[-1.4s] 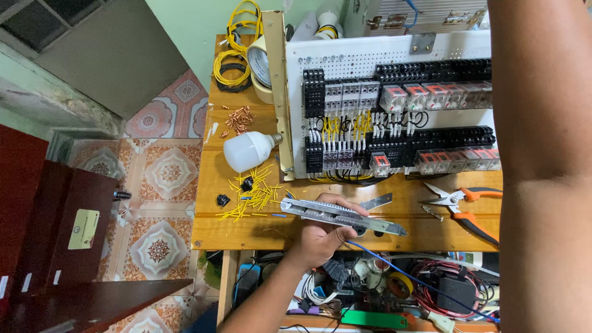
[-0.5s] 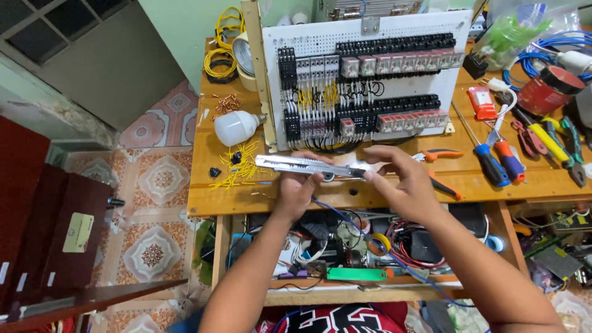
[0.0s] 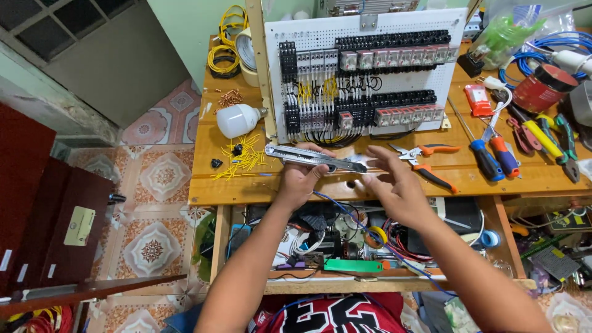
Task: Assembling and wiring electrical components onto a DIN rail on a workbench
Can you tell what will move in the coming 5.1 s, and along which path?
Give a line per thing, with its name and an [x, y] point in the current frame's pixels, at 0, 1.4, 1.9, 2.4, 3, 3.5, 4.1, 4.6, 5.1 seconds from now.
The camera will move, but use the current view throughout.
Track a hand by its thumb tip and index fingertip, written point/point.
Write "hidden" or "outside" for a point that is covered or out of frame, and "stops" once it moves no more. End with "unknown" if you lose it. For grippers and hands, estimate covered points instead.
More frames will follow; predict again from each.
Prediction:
silver utility knife: [316, 159] [314, 164] [310, 162] [311, 167] [309, 169] [311, 169] [302, 170] [307, 176] [309, 177]
left hand: [326, 164]/[317, 150] [339, 178]/[329, 157] [337, 175]/[325, 155] [342, 181]/[329, 160] [338, 179]/[323, 160] [342, 177]/[326, 160] [340, 181]/[327, 158] [344, 186]/[339, 163] [345, 189]/[341, 166]
right hand: [365, 177]/[367, 146] [348, 180]/[346, 166] [349, 178]/[347, 171] [348, 177]/[345, 169] [340, 183]/[340, 169] [340, 181]/[341, 168] [338, 182]/[338, 165] [338, 182]/[334, 178] [338, 181]/[332, 170]

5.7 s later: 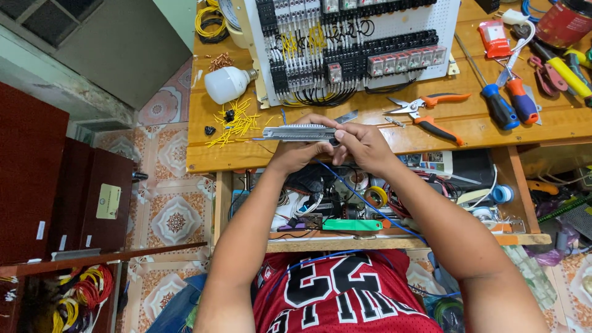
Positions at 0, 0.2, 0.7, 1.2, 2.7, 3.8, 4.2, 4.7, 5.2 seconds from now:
silver utility knife: [300, 134] [302, 133] [300, 127] [300, 129] [308, 129] [293, 123] stops
dark snap-off blade: [346, 117] [346, 117] [346, 117] [346, 117] [346, 117] [336, 123] [329, 125] [335, 128] [331, 111]
left hand: [333, 145]/[331, 121] [333, 143]/[333, 120] [334, 141]/[333, 120] [333, 140]/[331, 117] [328, 140]/[328, 121] [283, 105]/[295, 107] [284, 104]/[300, 107] [284, 104]/[299, 107] [303, 112]/[295, 111]
right hand: [337, 134]/[327, 133] [338, 135]/[326, 132] [336, 131]/[325, 127] [336, 134]/[326, 133] [363, 141]/[338, 127] [359, 120]/[357, 112] [342, 122]/[340, 111] [348, 133]/[354, 123] [343, 128]/[343, 118]

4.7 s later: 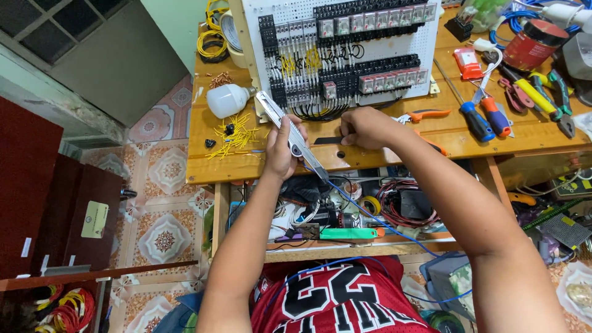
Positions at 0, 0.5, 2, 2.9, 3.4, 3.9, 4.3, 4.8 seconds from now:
dark snap-off blade: [330, 141] [327, 124] [306, 129] stops
small metal blade slider: hidden hidden [379, 135] [334, 128] [331, 137] [328, 144] stops
left hand: [284, 117]/[298, 121] [302, 125]/[294, 124] [310, 131]/[293, 127] stops
right hand: [343, 145]/[348, 136] [339, 139]/[338, 130] [385, 140]/[388, 135] [339, 138]/[336, 124] [336, 147]/[332, 133] [332, 151]/[329, 141] stops

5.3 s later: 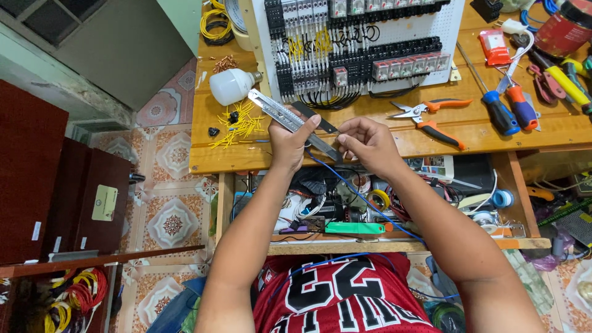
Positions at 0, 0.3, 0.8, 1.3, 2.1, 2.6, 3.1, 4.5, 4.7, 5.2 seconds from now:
right hand: [340, 140]/[339, 129] [339, 140]/[338, 130] [341, 142]/[340, 132] [337, 145]/[337, 125] [334, 131]/[331, 128] [332, 128]/[330, 126] [334, 138]/[328, 120] [334, 135]/[336, 130] stops

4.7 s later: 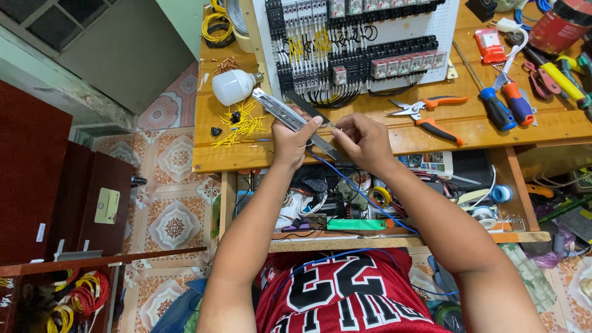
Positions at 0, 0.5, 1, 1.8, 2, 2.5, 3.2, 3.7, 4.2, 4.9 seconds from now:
dark snap-off blade: [308, 108] [307, 108] [307, 108] [309, 107] [311, 109] [321, 105] [331, 136] stops
small metal blade slider: [332, 127] [332, 125] [334, 124] [330, 129] [331, 127] [342, 120] [354, 147] [352, 145] stops
left hand: [319, 118]/[302, 113] [319, 118]/[301, 114] [320, 118]/[301, 113] [321, 120]/[302, 114] [323, 122]/[304, 115] [301, 107]/[302, 112] [268, 110]/[286, 108] [270, 111]/[287, 107] [270, 113]/[285, 109] [266, 115]/[283, 111]
right hand: [335, 131]/[337, 126] [335, 131]/[337, 127] [337, 129]/[338, 125] [332, 136]/[332, 123] [332, 131]/[331, 127] [344, 121]/[343, 121] [363, 145]/[358, 144] [360, 144]/[355, 144] [360, 147]/[354, 147] [353, 142]/[351, 142]

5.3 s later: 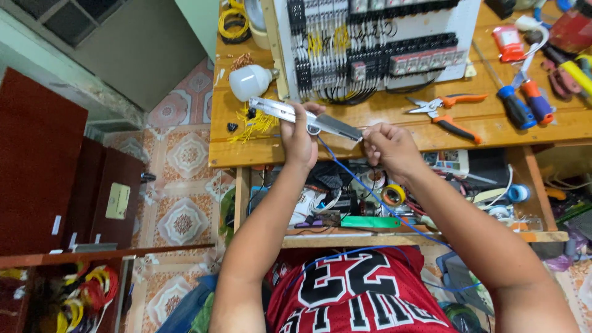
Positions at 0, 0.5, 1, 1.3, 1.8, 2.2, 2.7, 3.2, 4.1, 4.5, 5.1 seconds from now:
dark snap-off blade: [339, 128] [339, 119] [333, 116] [334, 116] [333, 117] [332, 119] [333, 120] [341, 131] [336, 133] [343, 130] [343, 127]
small metal blade slider: [363, 136] [363, 127] [358, 121] [359, 121] [358, 124] [356, 127] [354, 128] [363, 138] [357, 140] [361, 138] [365, 135]
left hand: [298, 106]/[301, 107] [335, 119]/[310, 110] [327, 113]/[302, 111] [329, 114]/[302, 111] [326, 115]/[301, 112] [325, 115]/[299, 112] [319, 109]/[302, 110] [266, 112]/[291, 107] [272, 116]/[294, 110] [327, 119]/[310, 101] [339, 129]/[313, 98]
right hand: [364, 134]/[364, 137] [362, 126]/[362, 128] [359, 122]/[358, 124] [363, 120]/[361, 124] [360, 127]/[358, 123] [357, 132]/[353, 126] [353, 129]/[353, 128] [368, 140]/[365, 139] [360, 143]/[357, 141] [364, 138]/[361, 137] [368, 138]/[364, 136]

